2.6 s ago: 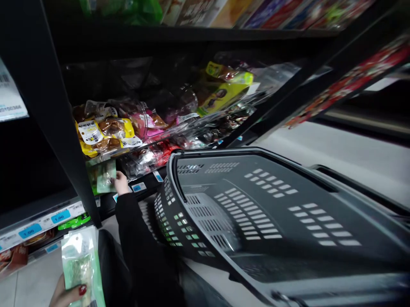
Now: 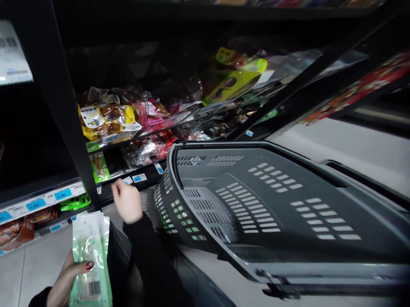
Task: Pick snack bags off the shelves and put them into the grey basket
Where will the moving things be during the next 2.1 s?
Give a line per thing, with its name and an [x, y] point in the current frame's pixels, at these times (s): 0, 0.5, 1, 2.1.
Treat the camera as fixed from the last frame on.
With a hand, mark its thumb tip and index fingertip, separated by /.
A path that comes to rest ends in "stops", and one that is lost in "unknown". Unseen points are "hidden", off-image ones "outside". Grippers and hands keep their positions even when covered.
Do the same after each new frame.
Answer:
bunch of light green snack packets: [97, 256] [94, 247] [91, 240] [112, 282]
light green snack packet: [88, 260] [86, 251] [84, 243] [107, 275]
light green snack packet: hidden [99, 161] [122, 181] [168, 277]
right hand: [113, 186]/[112, 190] [95, 167]/[98, 163] [123, 180]/[121, 176] [174, 285]/[162, 258]

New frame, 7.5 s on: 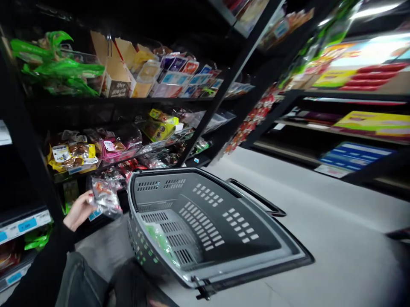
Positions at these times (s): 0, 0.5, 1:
silver snack bag with red print: [106, 197] [72, 297] [78, 289]

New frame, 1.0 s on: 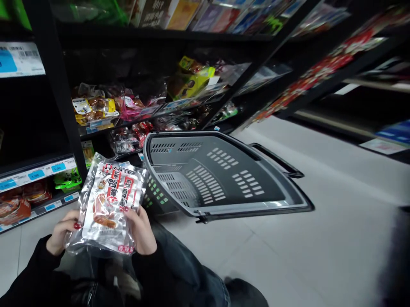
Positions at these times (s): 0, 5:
silver snack bag with red print: [110, 206] [183, 184]
silver snack bag with red print: [124, 141] [135, 138]
left hand: [76, 225]/[79, 223] [133, 141]/[130, 133]
right hand: [123, 208]/[124, 200] [175, 159]/[176, 158]

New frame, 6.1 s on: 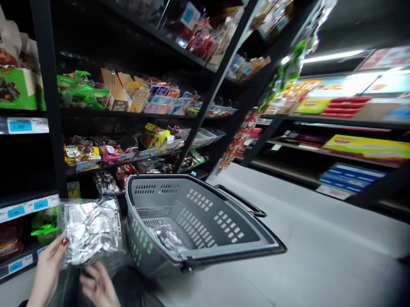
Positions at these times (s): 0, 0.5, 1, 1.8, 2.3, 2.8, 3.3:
silver snack bag with red print: [116, 219] [111, 269] [100, 286] [105, 289] [106, 292] [106, 292] [111, 279]

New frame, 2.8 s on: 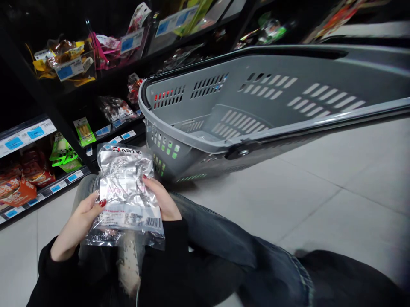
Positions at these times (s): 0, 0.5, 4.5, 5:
silver snack bag with red print: [126, 195] [130, 185] [209, 149] [209, 149]
silver snack bag with red print: [117, 109] [117, 109] [115, 104] [112, 122]
left hand: [111, 204]/[113, 192] [107, 196]/[104, 177] [131, 96]/[126, 96] unknown

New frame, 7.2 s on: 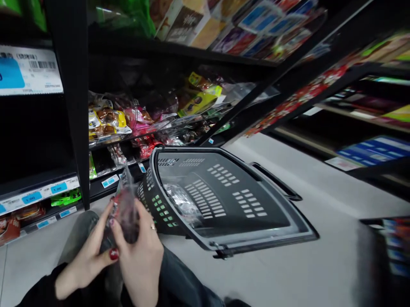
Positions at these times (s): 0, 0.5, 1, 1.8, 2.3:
silver snack bag with red print: [127, 209] [112, 223] [127, 231] [124, 229] [121, 228]
left hand: [114, 243]/[112, 206] [102, 237]/[108, 219] [115, 224]/[122, 222] [112, 220]/[117, 219] [108, 218]/[110, 219]
right hand: [119, 221]/[132, 200] [139, 226]/[146, 209] [156, 231]/[157, 220] [151, 229]/[152, 220] [147, 227]/[148, 218]

